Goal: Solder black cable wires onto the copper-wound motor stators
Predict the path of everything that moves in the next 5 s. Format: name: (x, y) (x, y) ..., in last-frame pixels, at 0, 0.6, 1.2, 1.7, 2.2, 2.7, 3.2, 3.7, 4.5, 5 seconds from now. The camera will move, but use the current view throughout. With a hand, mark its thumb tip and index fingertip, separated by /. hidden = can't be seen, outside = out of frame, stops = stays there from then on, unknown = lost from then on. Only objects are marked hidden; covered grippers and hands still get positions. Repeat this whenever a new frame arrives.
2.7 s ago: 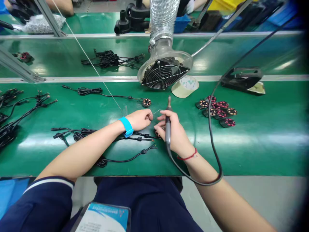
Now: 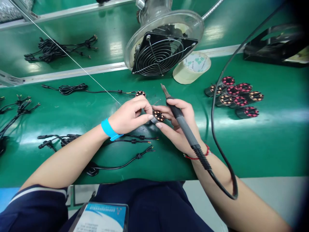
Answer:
soldering iron: (181, 120) (179, 120) (172, 121) (168, 122) (169, 120) (171, 120) (172, 120) (183, 123) (182, 123) (181, 121)
solder wire: (104, 88) (105, 87) (105, 88) (95, 94) (91, 90) (93, 92) (103, 89) (99, 93) (103, 87) (100, 89)
black cable: (133, 136) (133, 136) (133, 136) (133, 136) (133, 136) (133, 136) (140, 137) (143, 124) (146, 121) (146, 122)
left hand: (152, 116)/(148, 118) (147, 115)/(155, 113) (146, 112)/(147, 117) (148, 104)/(142, 112) (147, 106)/(143, 112) (152, 108)/(148, 117) (147, 138)/(146, 134) (147, 125)/(145, 123) (155, 115)/(147, 128) (154, 120)/(146, 129)
right hand: (155, 124)/(167, 104) (157, 126)/(168, 106) (156, 127)/(159, 110) (156, 124)/(155, 109) (154, 124)/(157, 107) (154, 123)/(159, 105) (164, 122)/(161, 103) (163, 119)/(167, 104) (158, 120)/(164, 103) (157, 121)/(166, 104)

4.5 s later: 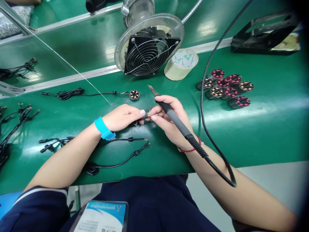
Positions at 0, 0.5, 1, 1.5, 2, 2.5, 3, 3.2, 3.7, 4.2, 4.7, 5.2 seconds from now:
soldering iron: (173, 117) (171, 116) (169, 115) (184, 118) (189, 123) (189, 123) (175, 118) (169, 117) (159, 115) (162, 115) stops
solder wire: (97, 90) (95, 92) (90, 96) (92, 99) (95, 102) (96, 102) (96, 103) (94, 101) (92, 100) (90, 102) (96, 93) (97, 95)
black cable: (141, 119) (141, 120) (136, 117) (138, 117) (139, 116) (140, 116) stops
left hand: (148, 113)/(142, 126) (147, 117)/(141, 126) (140, 116)/(140, 118) (140, 116)/(141, 117) (140, 116)/(141, 118) (140, 115)/(142, 117) (139, 115)/(141, 117) (139, 115)/(142, 117) (139, 115)/(141, 117) (138, 112)/(139, 110) (142, 113)/(142, 115) (138, 114)/(140, 116)
right hand: (150, 117)/(156, 100) (149, 117)/(157, 101) (156, 115)/(158, 98) (164, 112)/(165, 103) (168, 116)/(168, 115) (169, 116)/(168, 115) (157, 114)/(157, 98) (154, 112)/(151, 101) (150, 115)/(143, 101) (151, 115)/(148, 99) (148, 114)/(148, 99) (149, 117)/(146, 101)

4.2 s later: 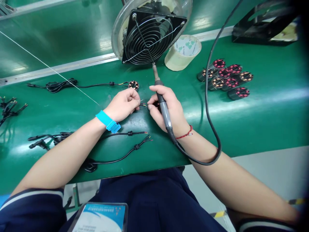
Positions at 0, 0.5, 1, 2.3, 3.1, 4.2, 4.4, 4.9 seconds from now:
soldering iron: (163, 106) (165, 107) (162, 108) (196, 114) (194, 110) (160, 106) (164, 104) (165, 106)
solder wire: (84, 93) (90, 82) (91, 85) (96, 88) (96, 88) (94, 88) (94, 93) (95, 83)
left hand: (138, 105)/(138, 102) (142, 105)/(142, 107) (137, 107)/(140, 108) (139, 107)/(142, 109) (140, 106)/(141, 108) (140, 105)/(142, 107) (142, 104)/(143, 106) (144, 104)/(143, 107)
right hand: (151, 107)/(148, 89) (148, 106)/(149, 89) (149, 109)/(146, 92) (178, 108)/(172, 107) (177, 103)/(172, 95) (151, 107)/(145, 92) (152, 106)/(149, 88) (151, 108)/(150, 90)

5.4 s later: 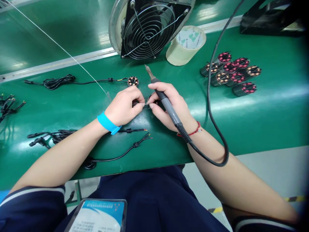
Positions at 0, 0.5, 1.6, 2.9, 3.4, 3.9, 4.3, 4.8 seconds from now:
soldering iron: (167, 104) (169, 101) (202, 110) (172, 102) (164, 101) (163, 104) (159, 106) (173, 103)
solder wire: (93, 79) (94, 81) (100, 84) (97, 84) (91, 85) (88, 87) (87, 90) (71, 74)
copper-wound motor stator: (154, 102) (151, 101) (153, 98) (152, 99) (153, 98) (152, 103) (151, 102) (135, 96)
black cable: (139, 103) (138, 101) (140, 103) (140, 101) (138, 101) (140, 102) (140, 103) (121, 92)
left hand: (139, 104)/(141, 107) (138, 104)/(140, 106) (141, 102)/(142, 105) (141, 101)/(141, 104) (138, 103)/(138, 104) (142, 101)/(139, 104) (142, 101)/(142, 107) (126, 90)/(127, 91)
right hand: (152, 106)/(148, 89) (151, 99)/(149, 83) (178, 102)/(174, 106) (153, 101)/(152, 87) (152, 102)/(148, 83) (151, 107)/(147, 87) (150, 103)/(144, 90) (159, 98)/(159, 80)

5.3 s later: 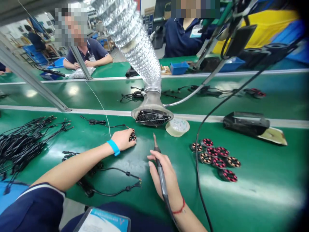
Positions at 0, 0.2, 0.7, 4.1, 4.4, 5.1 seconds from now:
soldering iron: (161, 174) (161, 172) (165, 161) (170, 169) (179, 169) (179, 170)
solder wire: (102, 108) (96, 104) (113, 96) (98, 122) stops
copper-wound motor stator: (133, 138) (127, 113) hidden (100, 112) stops
copper-wound motor stator with attached black cable: (132, 132) (125, 110) hidden (99, 109) stops
black cable: (99, 166) (102, 141) hidden hidden (92, 102) (92, 102)
bunch of black cables: (134, 97) (134, 97) (133, 94) hidden (117, 142) (103, 152)
left hand: (134, 141)/(133, 133) (130, 116)/(126, 113) (144, 105)/(143, 98) unknown
right hand: (152, 162)/(150, 153) (153, 162)/(150, 153) (156, 156)/(154, 150) (159, 158)/(158, 150) (166, 156)/(168, 148) (167, 155)/(168, 146)

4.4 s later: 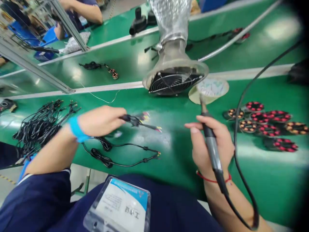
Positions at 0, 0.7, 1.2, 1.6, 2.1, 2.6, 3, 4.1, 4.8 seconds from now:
soldering iron: (211, 142) (209, 143) (203, 141) (203, 141) (205, 142) (208, 141) (210, 140) (196, 138) (214, 129)
solder wire: (99, 98) (99, 98) (99, 98) (99, 98) (99, 98) (99, 98) (99, 98) (133, 99) (123, 101)
bunch of black cables: (127, 119) (114, 131) (105, 144) (107, 144) (113, 144) stops
black cable: hidden (123, 123) (115, 129) (111, 138) (118, 112) (115, 110) (111, 109) (116, 109) (116, 109)
copper-wound motor stator: (234, 114) (234, 114) (234, 114) (234, 114) (234, 114) (234, 114) (234, 114) (234, 114) (205, 121)
left hand: (127, 128)/(126, 132) (112, 123)/(118, 118) (106, 132)/(108, 133) (104, 140)/(106, 138) (115, 119)/(120, 111) (143, 119)/(143, 120) (135, 115)/(136, 115) (158, 121)/(154, 122) (153, 125)/(150, 128)
right hand: (191, 129)/(194, 118) (191, 127)/(194, 116) (186, 129)/(189, 117) (186, 129)/(188, 117) (188, 128)/(190, 116) (190, 129)/(192, 118) (191, 129)/(193, 117) (189, 128)/(184, 118) (208, 122)/(208, 113)

